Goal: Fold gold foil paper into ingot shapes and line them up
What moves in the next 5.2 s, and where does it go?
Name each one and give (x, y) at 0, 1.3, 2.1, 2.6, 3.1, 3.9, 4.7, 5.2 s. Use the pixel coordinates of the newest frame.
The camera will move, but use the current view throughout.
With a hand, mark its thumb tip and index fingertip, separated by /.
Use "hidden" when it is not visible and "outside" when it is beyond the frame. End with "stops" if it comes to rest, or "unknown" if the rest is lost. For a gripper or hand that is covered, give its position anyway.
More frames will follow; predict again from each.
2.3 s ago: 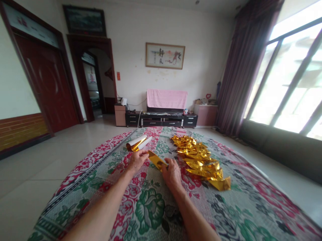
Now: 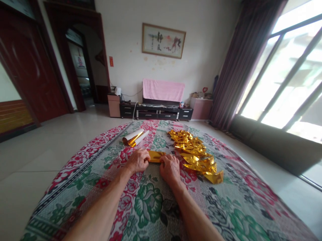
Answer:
gold foil sheet with white back: (155, 157) (157, 157) (155, 157) (155, 149) (155, 152) (155, 155) stops
left hand: (145, 160)/(149, 161) (149, 155)/(148, 158) (149, 155)/(149, 157) (150, 145)/(151, 146) (152, 148)/(152, 148) stops
right hand: (163, 163)/(160, 162) (162, 158)/(165, 155) (161, 160)/(160, 153) (160, 156)/(162, 149) (158, 156)/(158, 151) (158, 155)/(156, 152) (156, 161)/(157, 151) (158, 162)/(155, 151)

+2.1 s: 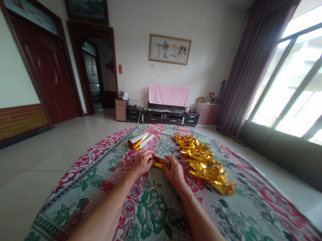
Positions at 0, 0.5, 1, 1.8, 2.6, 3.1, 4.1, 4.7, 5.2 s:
gold foil sheet with white back: (159, 162) (160, 154) (160, 156) (160, 159) (160, 159) (161, 159) (160, 158) (159, 160) (160, 161)
left hand: (153, 160)/(153, 162) (155, 149)/(155, 150) (156, 152)/(157, 152) (157, 152)/(157, 152) (156, 151)/(157, 152) (157, 152)/(157, 152) (153, 149)/(153, 151) (148, 157)/(148, 162) (147, 158)/(148, 160)

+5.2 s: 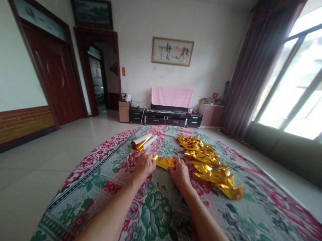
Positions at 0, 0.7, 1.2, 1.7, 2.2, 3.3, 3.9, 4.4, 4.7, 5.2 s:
left hand: (151, 159)/(152, 161) (154, 159)/(156, 160) (154, 161)/(158, 163) (160, 163)/(158, 163) (161, 164)/(157, 163) (155, 158)/(156, 157) (158, 162)/(161, 163) (154, 163)/(160, 163) (157, 162)/(160, 164) (160, 161)/(160, 163)
right hand: (174, 167)/(173, 157) (171, 167)/(165, 166) (171, 168)/(166, 168) (168, 166)/(166, 167) (167, 166)/(167, 167) (173, 166)/(168, 168) (175, 168)/(169, 169) (177, 168)/(171, 163) (176, 165)/(175, 158) (175, 161)/(172, 161)

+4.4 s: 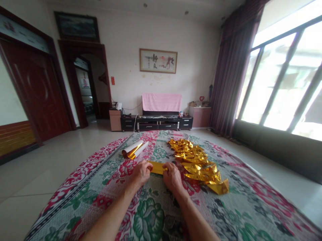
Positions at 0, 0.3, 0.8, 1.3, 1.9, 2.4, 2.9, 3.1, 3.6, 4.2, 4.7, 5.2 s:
gold foil sheet with white back: (157, 168) (158, 168) (158, 168) (155, 156) (153, 160) (154, 164) (157, 166) (157, 167) (156, 167) (155, 168) (159, 170) (156, 171)
left hand: (146, 169)/(152, 168) (148, 168)/(152, 169) (151, 167)/(151, 169) (150, 159)/(152, 158) (151, 161)/(151, 158) (153, 163)/(154, 159) (154, 163)/(153, 152) (152, 163)/(152, 153) (153, 165)/(156, 162) (150, 163)/(154, 160) (155, 168)/(158, 170) (154, 169)/(159, 169)
right hand: (168, 171)/(163, 167) (167, 169)/(166, 162) (165, 164)/(163, 165) (162, 165)/(159, 165) (157, 170)/(157, 161) (160, 165)/(160, 160) (159, 167)/(159, 161) (160, 167)/(162, 159) (160, 171)/(156, 168) (157, 173)/(154, 172) (166, 166)/(167, 159) (161, 166)/(159, 160)

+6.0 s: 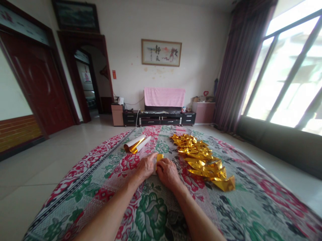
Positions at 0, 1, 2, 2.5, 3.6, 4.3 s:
gold foil sheet with white back: (158, 161) (158, 162) (154, 164) stops
left hand: (151, 162)/(158, 153) (155, 163)/(161, 162) (148, 158)/(150, 158) (149, 157)/(148, 157) (152, 156)/(155, 157) (153, 158)/(157, 161)
right hand: (159, 166)/(156, 167) (160, 167)/(156, 163) (158, 163)/(157, 163) (159, 163)/(158, 162) (158, 163)/(158, 160) (158, 163)/(157, 160)

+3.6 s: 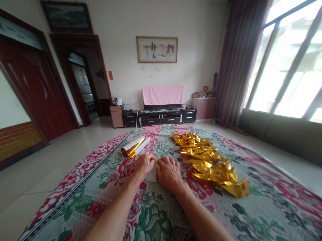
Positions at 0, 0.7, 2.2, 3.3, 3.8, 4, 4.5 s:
left hand: (152, 160)/(155, 160) (153, 162)/(158, 164) (150, 162)/(158, 162) (151, 159)/(156, 159) (150, 161)/(156, 159) (149, 162)/(156, 160) (142, 169)/(155, 163)

